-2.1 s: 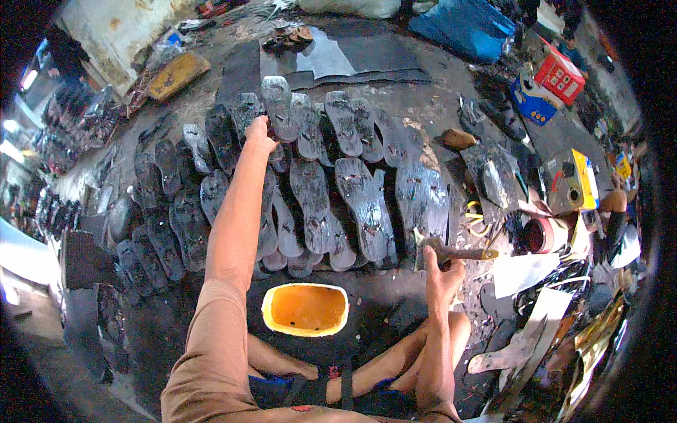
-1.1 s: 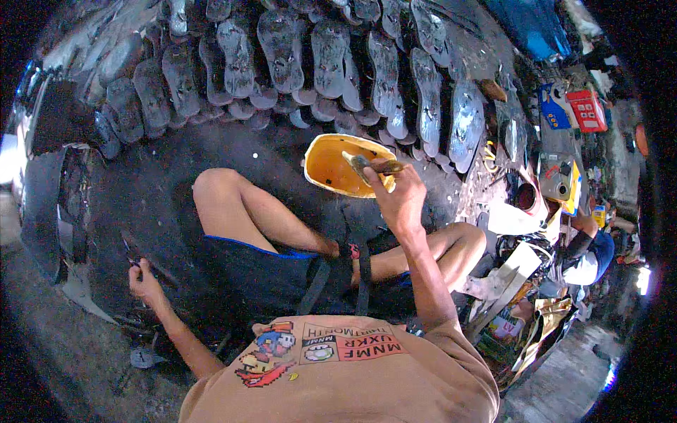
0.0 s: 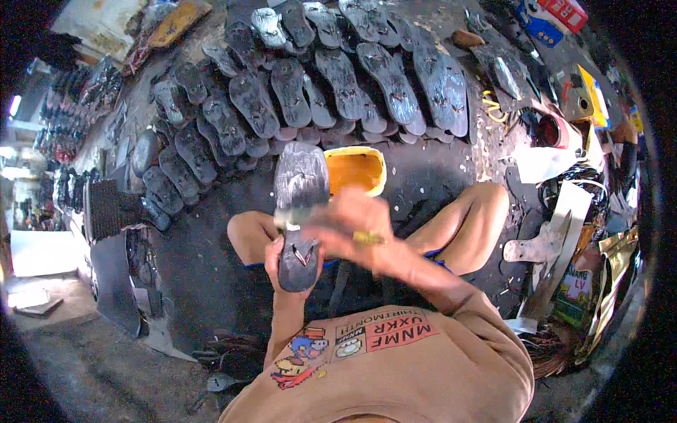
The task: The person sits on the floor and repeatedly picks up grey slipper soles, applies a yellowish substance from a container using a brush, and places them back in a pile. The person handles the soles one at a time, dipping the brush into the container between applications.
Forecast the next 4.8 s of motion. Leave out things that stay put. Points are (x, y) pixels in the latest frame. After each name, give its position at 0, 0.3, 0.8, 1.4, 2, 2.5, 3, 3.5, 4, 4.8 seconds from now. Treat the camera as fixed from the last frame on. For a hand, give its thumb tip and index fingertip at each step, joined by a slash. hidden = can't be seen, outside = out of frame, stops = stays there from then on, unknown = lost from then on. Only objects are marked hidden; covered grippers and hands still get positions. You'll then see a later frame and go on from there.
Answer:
wooden-handled brush: (323, 225) (352, 160) (365, 155) (409, 137) (519, 156) (524, 164) (510, 114) (500, 114) (379, 152) (422, 160)
grey slipper sole: (300, 211) (309, 222) (317, 188) (325, 174) (421, 9) hidden hidden hidden hidden hidden
grey slipper sole: hidden hidden hidden hidden hidden hidden hidden (211, 350) (223, 322) (272, 225)
left hand: (275, 245)/(303, 230) (279, 245)/(311, 232) (289, 206)/(305, 194) (293, 195)/(318, 180) (418, 11)/(417, 9) (428, 14)/(423, 13) (181, 375)/(174, 390) (232, 353)/(225, 356) (184, 317)/(184, 316) (276, 257)/(270, 242)
right hand: (315, 212)/(325, 192) (337, 159)/(350, 142) (322, 211)/(331, 200) (359, 166)/(371, 158) (506, 136)/(510, 141) (512, 149)/(511, 153) (471, 117)/(479, 115) (469, 111)/(474, 108) (377, 155)/(381, 149) (425, 151)/(420, 153)

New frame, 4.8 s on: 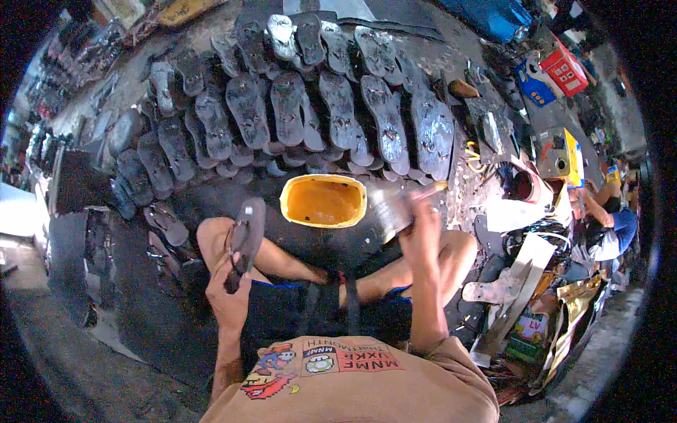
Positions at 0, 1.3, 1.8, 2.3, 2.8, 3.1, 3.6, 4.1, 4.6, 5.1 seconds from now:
wooden-handled brush: (404, 204) (312, 309) (345, 250) (461, 157) (493, 205) (493, 205) (456, 169) (336, 201) (385, 216) (306, 200)
grey slipper sole: (245, 241) (306, 204) (324, 193) (382, 208) (444, 69) (459, 84) stops
grey slipper sole: (166, 223) (166, 223) (166, 223) (166, 223) (166, 223) (166, 223) (166, 223) (140, 249) (232, 248) (292, 235)
left hand: (245, 274)/(240, 258) (272, 229)/(283, 203) (271, 210)/(290, 190) (319, 208)/(332, 189) (418, 62)/(419, 64) (419, 67)/(417, 68) (128, 211)/(110, 210) (159, 276)/(141, 265) (235, 283)/(229, 260) (257, 248)/(289, 238)
right hand: (409, 196)/(404, 196) (306, 284)/(310, 267) (326, 245)/(335, 237) (440, 161)/(446, 162) (483, 187)/(482, 189) (480, 188)/(480, 190) (455, 169)/(459, 167) (347, 201)/(353, 194) (395, 204)/(391, 204) (301, 210)/(314, 192)

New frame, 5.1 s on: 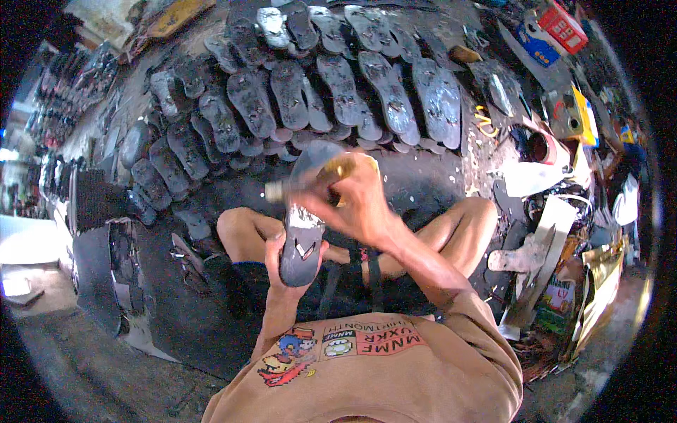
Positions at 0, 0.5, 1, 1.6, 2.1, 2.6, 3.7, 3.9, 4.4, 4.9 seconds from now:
wooden-handled brush: (312, 180) (361, 162) (369, 204) (367, 184) (502, 150) (487, 146) (375, 163) (411, 162) (423, 144) (318, 240)
grey slipper sole: (305, 217) (309, 222) (309, 187) (331, 180) outside (415, 36) hidden hidden hidden hidden
grey slipper sole: (194, 222) (194, 222) (194, 222) (194, 222) hidden hidden (178, 238) (177, 250) (257, 223) (294, 214)
left hand: (272, 234)/(303, 220) (263, 242)/(302, 226) (269, 207)/(292, 191) (283, 206)/(302, 183) (379, 11)/(385, 11) (400, 35)/(397, 35) (179, 259)/(177, 258) (197, 286)/(181, 278) (254, 254)/(263, 239) (266, 245)/(293, 231)
right hand: (308, 190)/(319, 171) (343, 164)/(359, 150) (318, 240)/(323, 226) (335, 213)/(345, 205) (482, 134)/(484, 139) (469, 134)/(471, 137) (373, 164)/(377, 159) (405, 162)/(410, 164) (420, 136)/(413, 132) (313, 220)/(317, 207)

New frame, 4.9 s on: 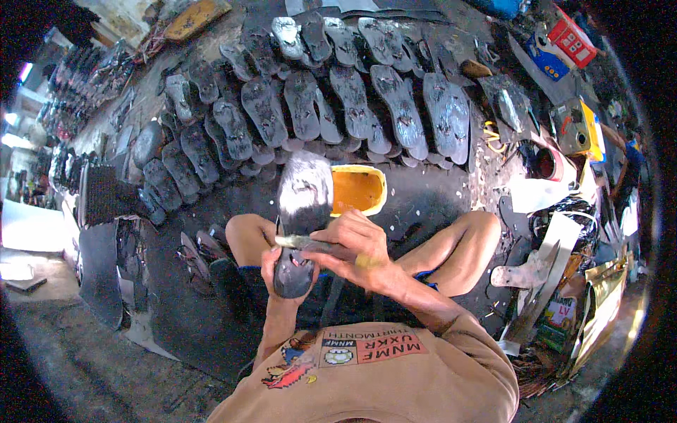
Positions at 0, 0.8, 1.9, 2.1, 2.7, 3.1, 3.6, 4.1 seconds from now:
wooden-handled brush: (323, 249) (373, 177) (501, 164) (491, 161) (495, 152) (371, 174) (406, 186) (432, 147)
grey slipper sole: (300, 222) (326, 196) (413, 30) (406, 26) hidden hidden hidden hidden
grey slipper sole: hidden hidden hidden hidden (185, 237) (193, 248) (220, 237) (292, 212)
left hand: (272, 250)/(300, 239) (290, 208)/(311, 194) (370, 40)/(375, 36) (390, 33)/(396, 33) (253, 198)/(245, 184) (203, 261)/(197, 263) (233, 277)/(226, 262) (256, 237)/(280, 219)
right hand: (319, 229)/(323, 216) (327, 228)/(335, 210) (478, 146)/(482, 150) (475, 147)/(476, 153) (487, 148)/(488, 148) (365, 180)/(371, 173) (398, 186)/(406, 184) (412, 152)/(412, 153)

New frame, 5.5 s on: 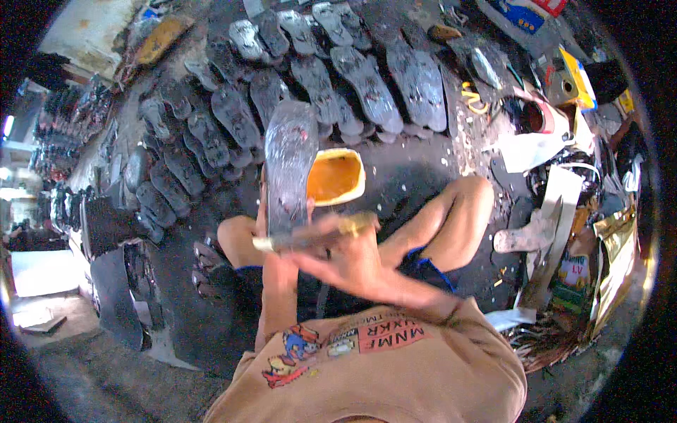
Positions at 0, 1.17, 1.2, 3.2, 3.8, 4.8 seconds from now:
wooden-handled brush: (315, 235) (445, 120) (450, 123) (325, 147) (333, 148) (358, 153)
grey slipper sole: (289, 171) (301, 2) (315, 11) (346, 23) stops
grey slipper sole: hidden hidden hidden (230, 216) (280, 219) (298, 180)
left hand: (261, 205)/(279, 180) (286, 16)/(286, 11) (304, 20)/(303, 14) (244, 236)/(269, 221) (256, 243)/(287, 226) (264, 200)/(284, 181)
right hand: (301, 238)/(314, 218) (421, 115)/(427, 119) (427, 117)/(433, 121) (315, 168)/(325, 154) (314, 154)/(331, 139) (318, 186)/(330, 172)

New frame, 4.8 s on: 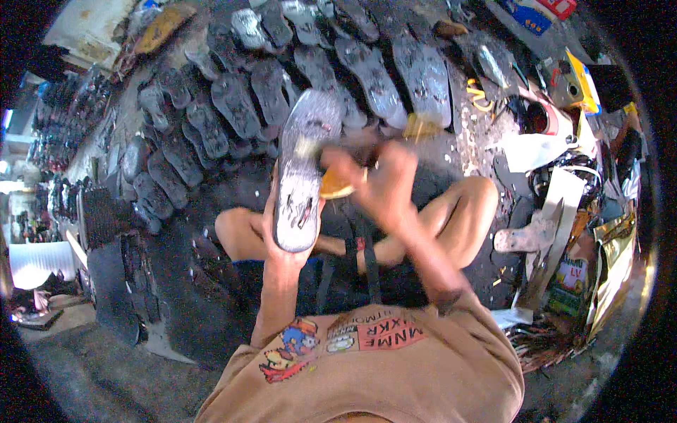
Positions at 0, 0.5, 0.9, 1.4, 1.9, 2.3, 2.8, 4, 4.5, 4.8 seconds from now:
wooden-handled brush: (365, 145) (455, 96) (458, 117) (454, 109) (342, 161) (383, 187) (275, 170) (289, 291) (335, 197) (312, 258)
grey slipper sole: (304, 171) (261, 90) (317, 11) hidden hidden hidden (320, 18) stops
grey slipper sole: hidden hidden hidden hidden (205, 254) (248, 245) (282, 219) (282, 175) (292, 160) (294, 161)
left hand: (265, 191)/(286, 172) (241, 119)/(254, 101) (297, 20)/(298, 17) (200, 235)/(184, 230) (206, 265)/(209, 267) (262, 272)/(252, 251) (254, 235)/(281, 219) (263, 195)/(279, 183) (260, 196)/(282, 178) (284, 182)/(288, 157)
right hand: (323, 178)/(335, 164) (426, 93)/(434, 96) (431, 110)/(437, 114) (435, 108)/(441, 109) (351, 159)/(356, 153) (383, 178)/(389, 174) (276, 187)/(276, 173) (284, 246)/(294, 226) (309, 211)/(319, 195) (309, 220)/(317, 206)

